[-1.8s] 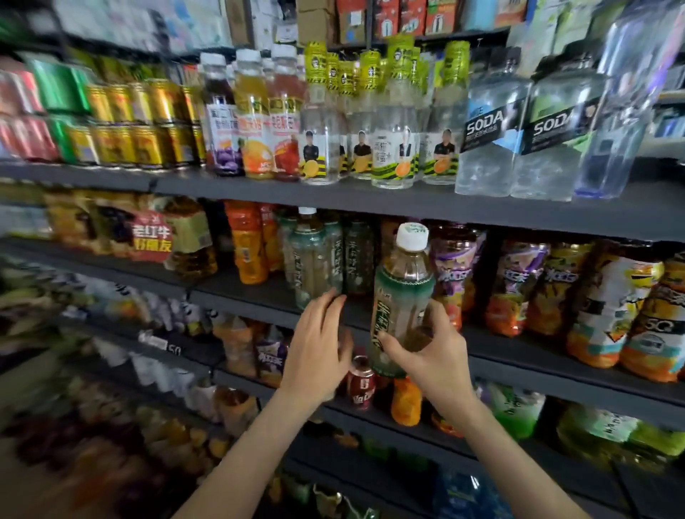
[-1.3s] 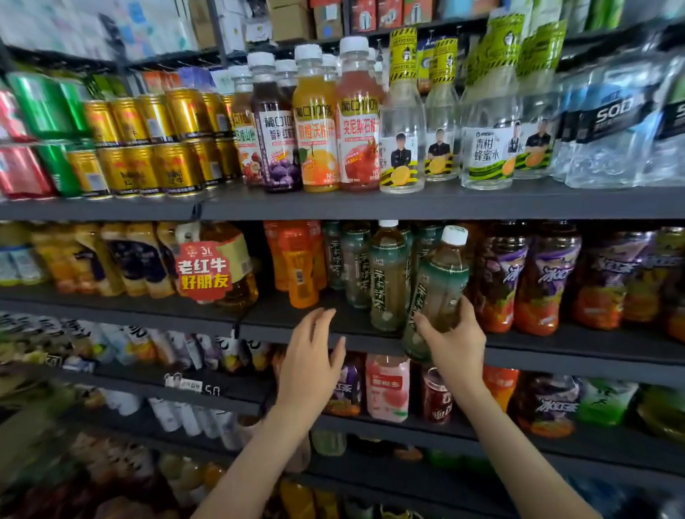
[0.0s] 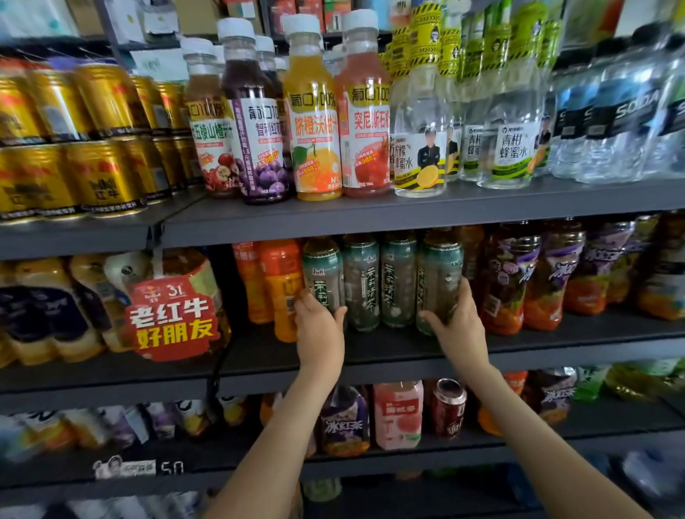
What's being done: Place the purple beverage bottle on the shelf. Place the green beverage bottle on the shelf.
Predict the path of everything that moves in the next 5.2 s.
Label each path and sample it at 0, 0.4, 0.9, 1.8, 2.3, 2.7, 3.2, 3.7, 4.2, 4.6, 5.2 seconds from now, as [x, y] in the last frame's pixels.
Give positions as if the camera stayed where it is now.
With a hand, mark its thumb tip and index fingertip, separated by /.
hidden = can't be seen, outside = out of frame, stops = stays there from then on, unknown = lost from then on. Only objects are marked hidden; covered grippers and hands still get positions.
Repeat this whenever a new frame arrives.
green jasmine tea bottle: [439, 282] [439, 282] [458, 282] [434, 285] stops
green jasmine tea bottle: [323, 278] [322, 281] [320, 277] [316, 293] stops
slim purple-label iced tea bottle: [507, 278] [507, 278] [507, 278] [507, 278] [507, 278] [507, 278] [507, 278] [486, 272] [489, 275] [510, 268] [522, 279]
slim purple-label iced tea bottle: [553, 275] [553, 275] [553, 275] [553, 275] [553, 275] [553, 275] [553, 275] [531, 271] [574, 272] [556, 270] [564, 273]
left hand: [344, 303]/[304, 287] [326, 327]/[308, 289] [341, 336]/[319, 288] [481, 332]/[468, 281] [625, 318]/[612, 270] [598, 308]/[608, 258] [562, 309]/[556, 271] [528, 303]/[494, 263] [529, 302]/[484, 278] [545, 302]/[501, 270] [677, 312]/[675, 262]
right hand: [421, 313]/[461, 275] [421, 312]/[460, 277] [438, 315]/[480, 274] [501, 314]/[516, 273] [677, 302]/outside [671, 294]/outside [611, 298]/[642, 266] [544, 290]/[568, 254] [567, 286]/[590, 273] [561, 286]/[579, 258] outside

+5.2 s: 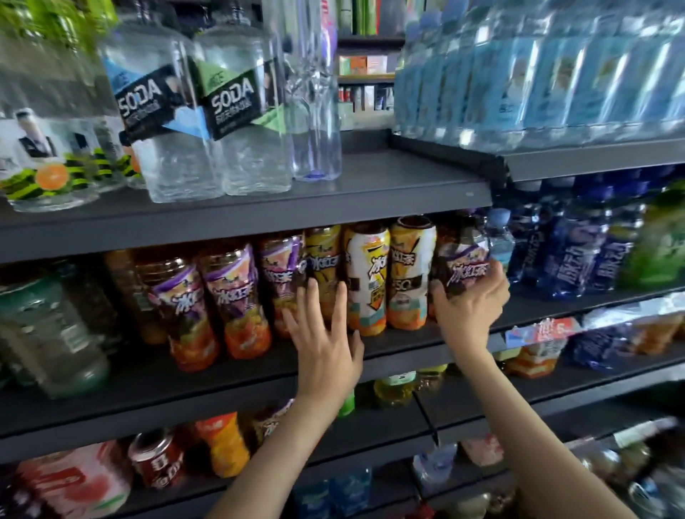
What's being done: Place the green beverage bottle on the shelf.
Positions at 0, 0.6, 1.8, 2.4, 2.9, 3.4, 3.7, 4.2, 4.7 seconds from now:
large purple-cap iced tea bottle: [464, 265] [470, 274] outside outside outside [194, 497] [192, 504] outside outside
left hand: [357, 334]/[337, 282] [392, 346]/[375, 301] outside outside outside outside outside outside outside
right hand: [436, 283]/[488, 263] [446, 290]/[512, 250] outside outside outside outside/[191, 509] outside/[186, 508] outside outside

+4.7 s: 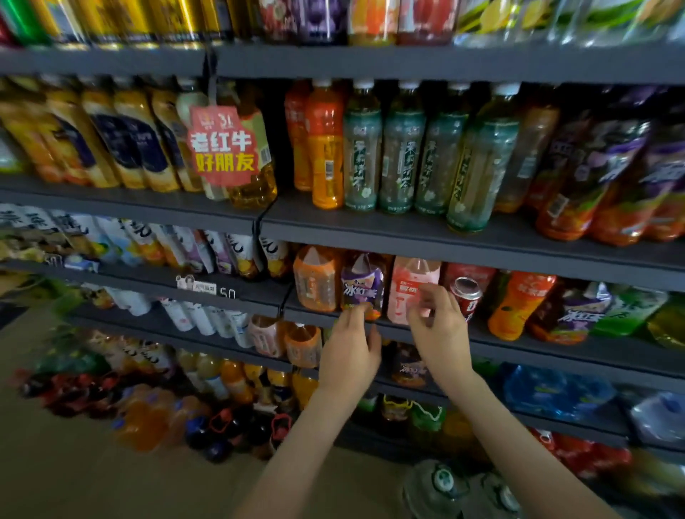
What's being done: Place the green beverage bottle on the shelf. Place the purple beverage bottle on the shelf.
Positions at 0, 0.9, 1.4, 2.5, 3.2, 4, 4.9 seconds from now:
large purple-cap iced tea bottle: [363, 285] [366, 280] [367, 276] [392, 379] [404, 384] [410, 396] [368, 356]
dark lemon tea bottle with yellow label: [380, 338] [380, 338] [380, 338] [380, 338] [380, 335] [368, 354] [314, 368]
left hand: [374, 322]/[368, 296] [323, 314]/[312, 278] [320, 314]/[306, 278] [380, 405]/[381, 369] [384, 341]/[369, 313] [377, 374]/[363, 345] [319, 367]/[302, 341]
right hand: [410, 303]/[418, 284] [341, 287]/[384, 266] [336, 276]/[381, 259] [375, 384]/[409, 370] [386, 385]/[422, 371] [394, 396]/[431, 386] [352, 354]/[382, 341]

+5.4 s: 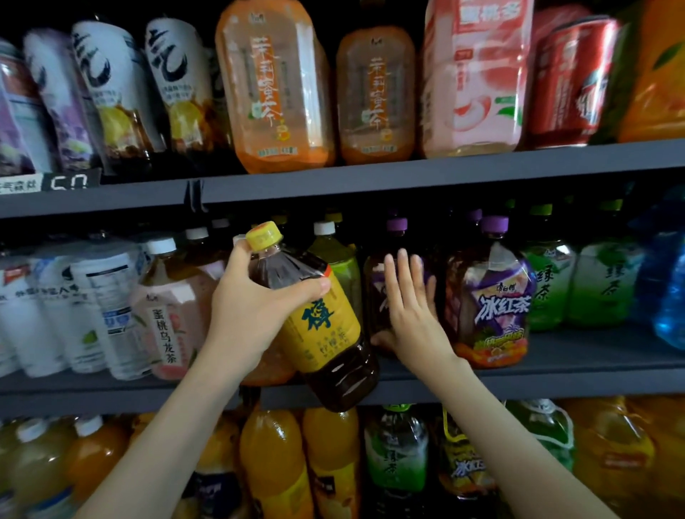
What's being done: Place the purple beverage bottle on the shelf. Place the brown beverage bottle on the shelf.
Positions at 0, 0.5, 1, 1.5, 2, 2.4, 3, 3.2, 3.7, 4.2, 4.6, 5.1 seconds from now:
large purple-cap iced tea bottle: [394, 284] [408, 273] [408, 273] hidden hidden hidden hidden hidden hidden hidden hidden hidden
dark lemon tea bottle with yellow label: [314, 318] [361, 293] outside hidden hidden outside outside outside outside outside outside outside
left hand: [329, 282]/[288, 241] [398, 258]/[344, 225] unknown
right hand: [372, 352]/[391, 262] [356, 319]/[375, 255] outside unknown

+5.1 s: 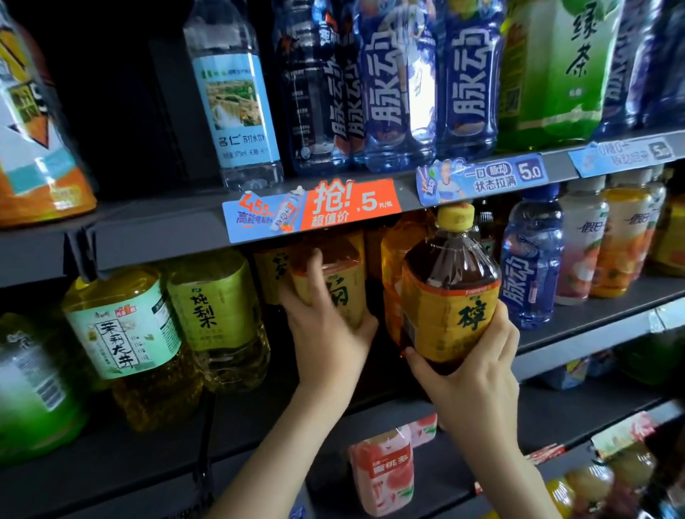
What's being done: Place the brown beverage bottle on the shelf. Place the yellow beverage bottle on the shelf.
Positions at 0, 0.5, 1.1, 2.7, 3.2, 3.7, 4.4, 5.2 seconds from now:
dark lemon tea bottle with yellow label: [449, 291] [373, 295] [384, 298] [428, 271] [414, 281] stops
chrysanthemum tea bottle with pale yellow label: [330, 289] [297, 298] [290, 294] [292, 304] stops
amber jasmine honey tea bottle with white cap: [401, 257] [401, 257] [401, 257] hidden hidden [624, 491] [587, 415] [544, 399]
left hand: [371, 316]/[324, 249] [325, 322]/[285, 266] [326, 322]/[292, 270] unknown
right hand: [406, 356]/[482, 295] [341, 353]/[416, 273] [349, 354]/[421, 289] [400, 317]/[464, 258] unknown

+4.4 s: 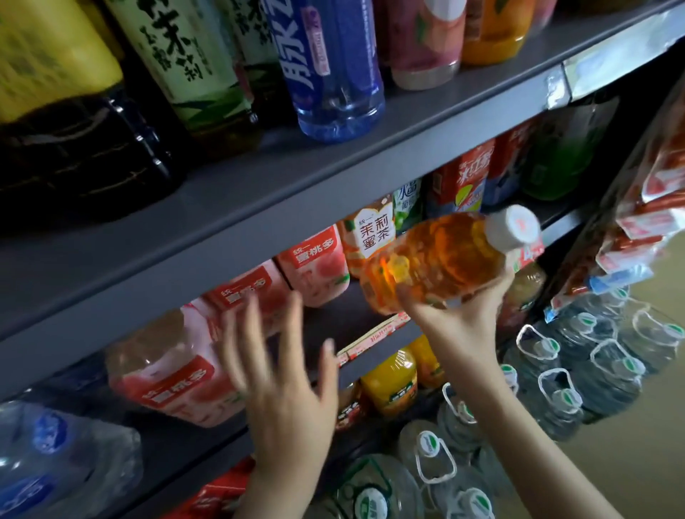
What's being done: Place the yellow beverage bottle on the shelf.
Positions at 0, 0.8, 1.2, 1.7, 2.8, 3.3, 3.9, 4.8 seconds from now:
amber jasmine honey tea bottle with white cap: [444, 260] [395, 257] stops
left hand: [327, 335]/[292, 293] [284, 433]/[227, 352] outside unknown
right hand: [394, 292]/[465, 249] [375, 328]/[406, 246] outside unknown

